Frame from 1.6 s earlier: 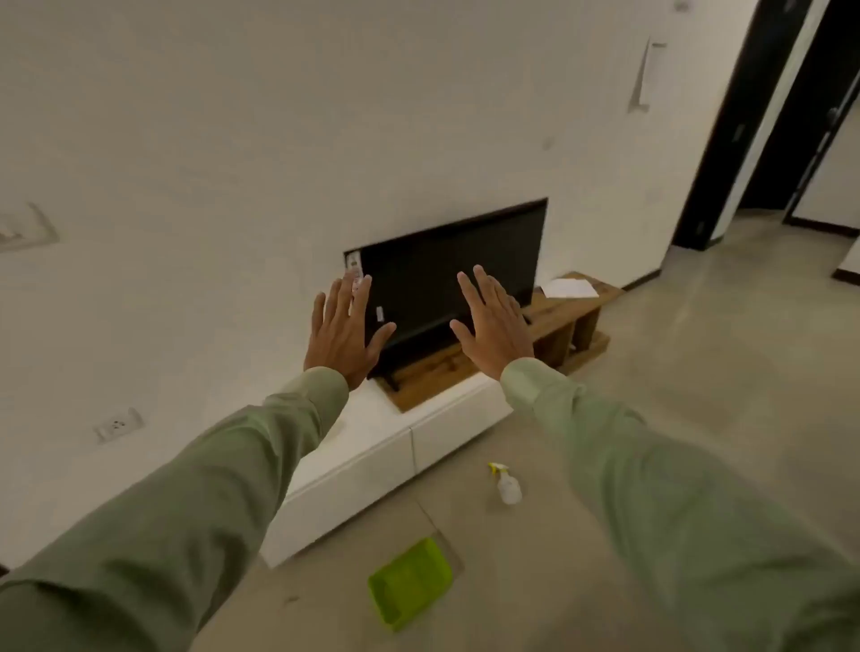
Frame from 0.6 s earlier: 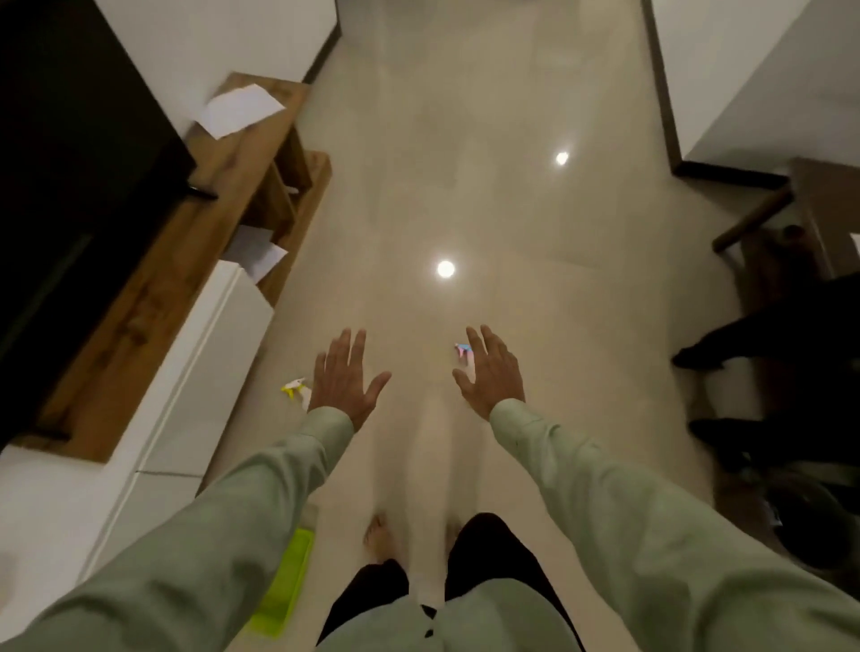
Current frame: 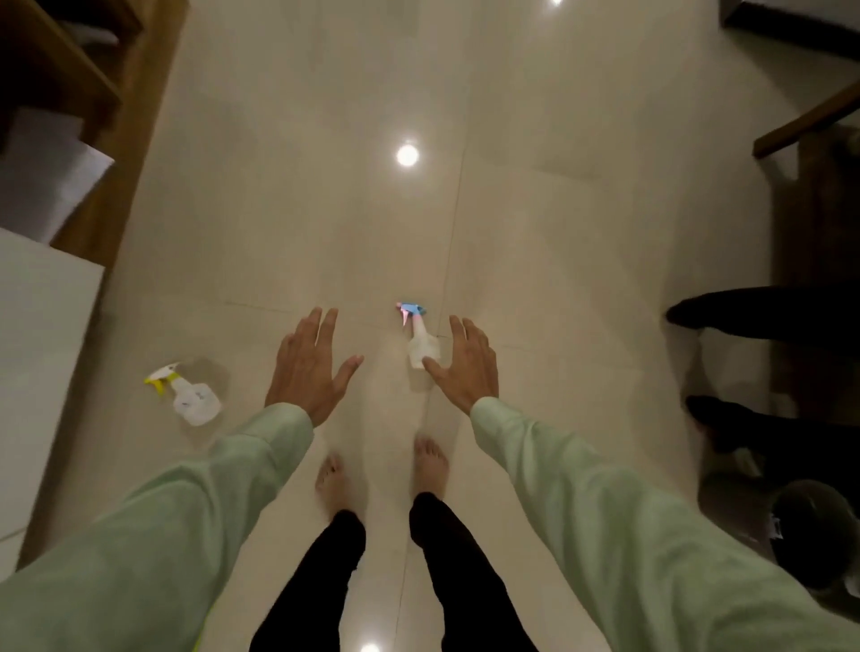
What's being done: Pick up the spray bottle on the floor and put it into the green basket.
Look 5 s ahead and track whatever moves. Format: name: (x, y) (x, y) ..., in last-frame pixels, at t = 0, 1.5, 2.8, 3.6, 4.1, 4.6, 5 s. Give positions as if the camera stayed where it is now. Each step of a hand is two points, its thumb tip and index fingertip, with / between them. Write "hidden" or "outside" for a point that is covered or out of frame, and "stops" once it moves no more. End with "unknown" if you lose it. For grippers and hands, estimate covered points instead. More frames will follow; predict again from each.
spray bottle with blue and pink trigger: (422, 343) (151, 515) (139, 622) (143, 616) stops
spray bottle with yellow trigger: (191, 399) (191, 399) (191, 399) (191, 399) (191, 399) (191, 399) (156, 439)
left hand: (355, 351)/(328, 307) (94, 589)/(43, 583) outside outside (49, 609)/(6, 601) (137, 457)/(107, 452) (124, 483)/(95, 482)
right hand: (426, 361)/(454, 320) (138, 523)/(143, 514) (125, 640)/(128, 619) (154, 640)/(123, 606) (107, 501)/(116, 461) (165, 409)/(189, 376) (125, 457)/(154, 434)

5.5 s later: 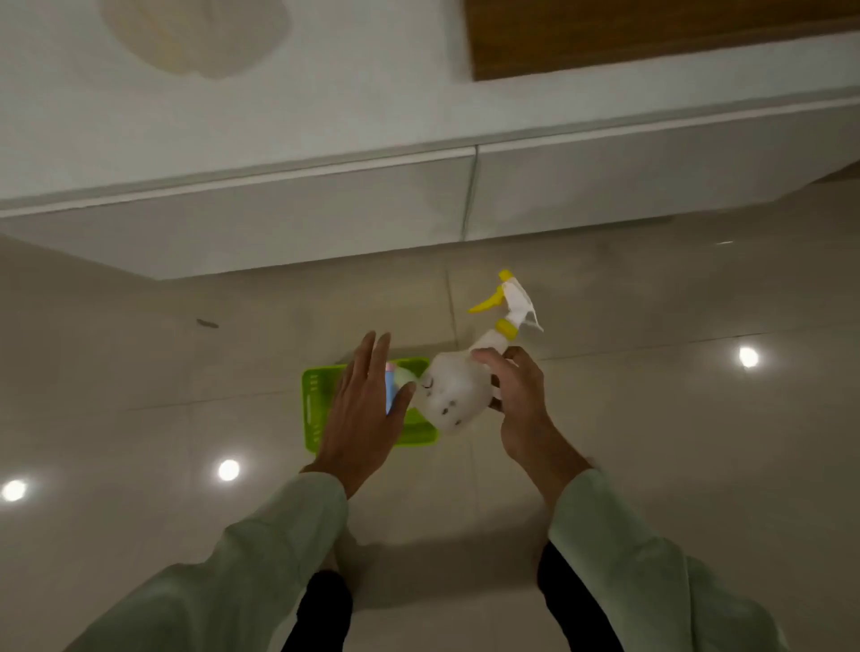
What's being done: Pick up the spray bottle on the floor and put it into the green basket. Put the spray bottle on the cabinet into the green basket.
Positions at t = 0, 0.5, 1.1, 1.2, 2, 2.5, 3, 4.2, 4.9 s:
spray bottle with yellow trigger: (465, 376) (305, 407) (327, 393) stops
spray bottle with red collar: (175, 30) (175, 30) (175, 30) (175, 30) (175, 30) (175, 30) (177, 25) (334, 443) (357, 421)
left hand: (411, 381)/(386, 332) (247, 420)/(228, 373) (274, 395)/(257, 359) (274, 394)/(257, 358) (122, 300)/(79, 232) outside outside (247, 418)/(241, 367) (308, 407)/(296, 371)
right hand: (475, 355)/(481, 358) (298, 403)/(324, 391) (315, 400)/(328, 386) (317, 404)/(331, 389) (235, 304)/(260, 242) outside outside (323, 440)/(337, 434) (349, 445)/(370, 416)

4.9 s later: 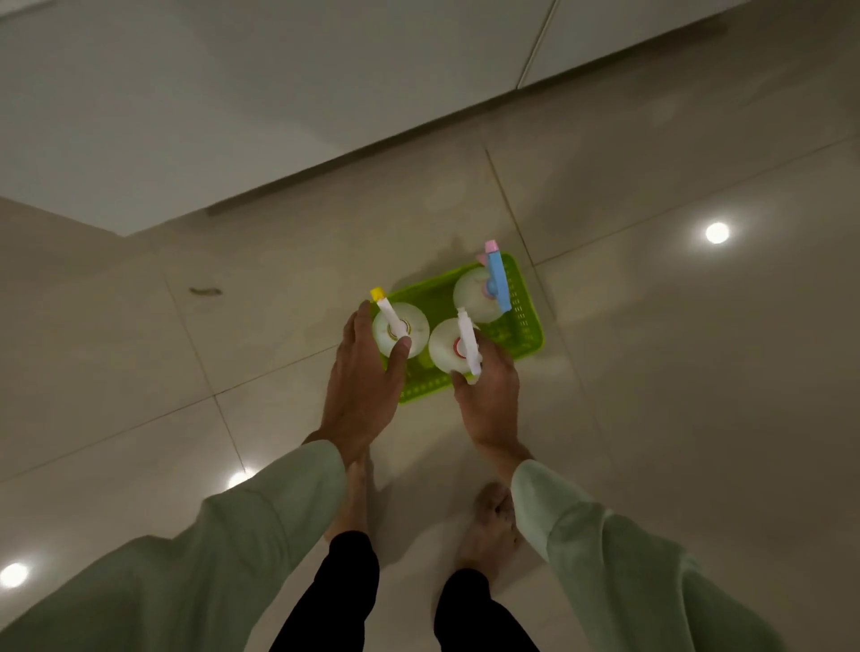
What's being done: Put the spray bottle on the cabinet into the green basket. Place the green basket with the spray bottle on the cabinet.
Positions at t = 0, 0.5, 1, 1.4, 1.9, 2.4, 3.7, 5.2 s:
spray bottle with blue and pink trigger: (481, 292) (481, 288) (478, 290) (487, 290) (487, 290) (487, 290) (499, 145) outside
spray bottle with yellow trigger: (400, 329) (407, 322) (410, 317) (406, 321) (406, 321) (406, 321) (333, 218) outside
spray bottle with red collar: (454, 345) (461, 341) (461, 341) (461, 341) (459, 343) (463, 341) (450, 250) outside
green plastic basket: (446, 324) (446, 324) (446, 324) (446, 324) (446, 324) (446, 324) (439, 220) outside
left hand: (405, 335)/(369, 296) (418, 310)/(380, 295) (406, 316)/(386, 300) (422, 326)/(365, 305) (428, 350)/(386, 325) (419, 352)/(374, 328) (297, 319)/(272, 242) outside
right hand: (453, 377)/(468, 335) (489, 284)/(506, 268) (489, 289)/(492, 289) (504, 303)/(518, 281) (465, 342)/(475, 355) (453, 355)/(480, 320) (620, 217)/(574, 191) outside

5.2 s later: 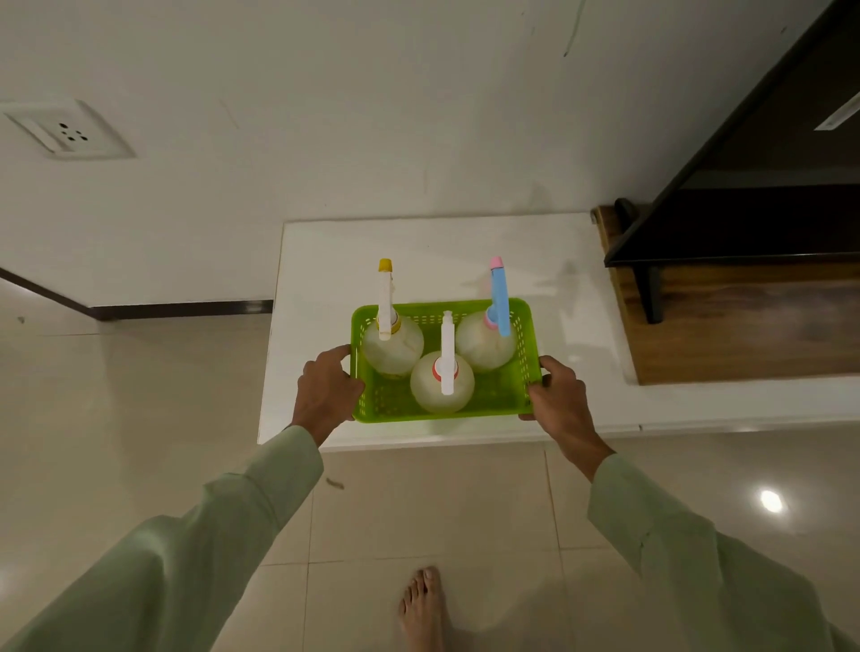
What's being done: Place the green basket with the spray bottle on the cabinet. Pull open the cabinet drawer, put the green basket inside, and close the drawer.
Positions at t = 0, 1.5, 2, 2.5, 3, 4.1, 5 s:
spray bottle with blue and pink trigger: (488, 335) (489, 335) (489, 335) (489, 335) (489, 335) (487, 336) (509, 491)
spray bottle with yellow trigger: (392, 339) (390, 331) (390, 331) (390, 331) (390, 331) (390, 337) (404, 496)
spray bottle with red collar: (442, 378) (444, 375) (444, 375) (444, 375) (444, 375) (442, 375) (462, 547)
green plastic basket: (443, 363) (446, 374) (446, 374) (446, 374) (446, 374) (441, 365) (461, 526)
white cabinet drawer: (443, 438) (445, 432) (455, 500) (461, 542) (466, 608) (459, 622) (459, 622)
left hand: (352, 387)/(354, 348) (377, 444)/(402, 438) (406, 531)/(409, 520) (430, 560)/(427, 525) (413, 634)/(427, 603) (366, 381)/(355, 353) (365, 549)/(363, 500)
right hand: (538, 391)/(524, 372) (514, 439)/(478, 433) (491, 529)/(483, 528) (507, 546)/(486, 519) (522, 636)/(495, 598) (520, 375)/(520, 345) (563, 537)/(547, 497)

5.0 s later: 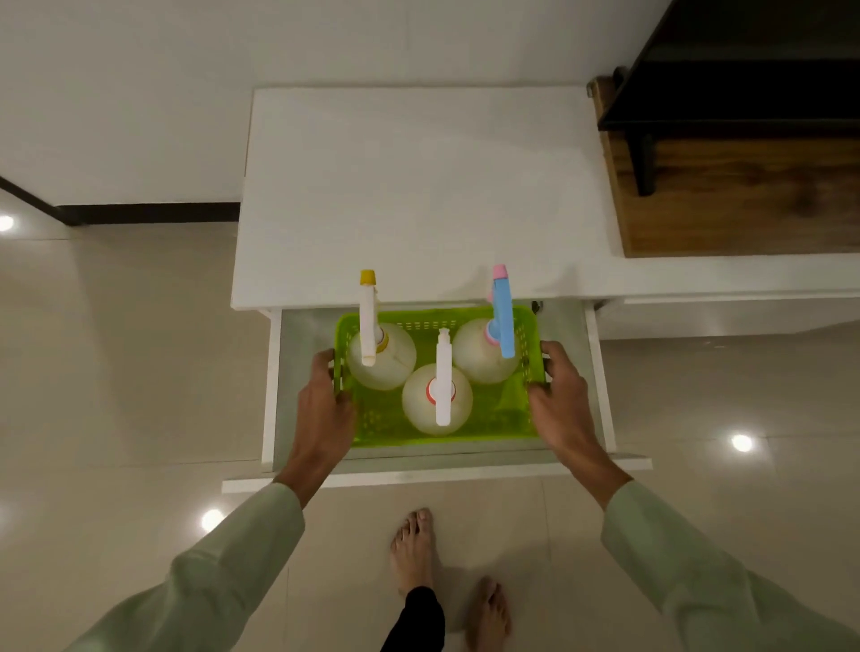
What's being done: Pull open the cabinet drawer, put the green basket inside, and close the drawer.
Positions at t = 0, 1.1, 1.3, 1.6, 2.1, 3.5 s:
spray bottle with blue and pink trigger: (488, 345) (467, 378) (468, 381) (469, 381) (469, 381) hidden
spray bottle with yellow trigger: (382, 352) (396, 382) (395, 386) (398, 384) (398, 384) hidden
spray bottle with red collar: (438, 397) (434, 414) (434, 417) (435, 415) (435, 415) hidden
green plastic basket: (438, 376) (434, 400) (434, 403) (436, 400) (436, 400) hidden
white cabinet drawer: (437, 475) (437, 475) (437, 475) (437, 475) (440, 474) (429, 315)
left hand: (340, 396)/(338, 352) (372, 416)/(365, 388) (375, 422)/(364, 389) (364, 432)/(355, 392) (387, 500)/(408, 471) (373, 312)/(395, 287)
right hand: (539, 389)/(526, 352) (497, 401)/(495, 389) (497, 400)/(495, 391) (502, 409)/(508, 389) (518, 502)/(484, 474) (505, 312)/(470, 283)

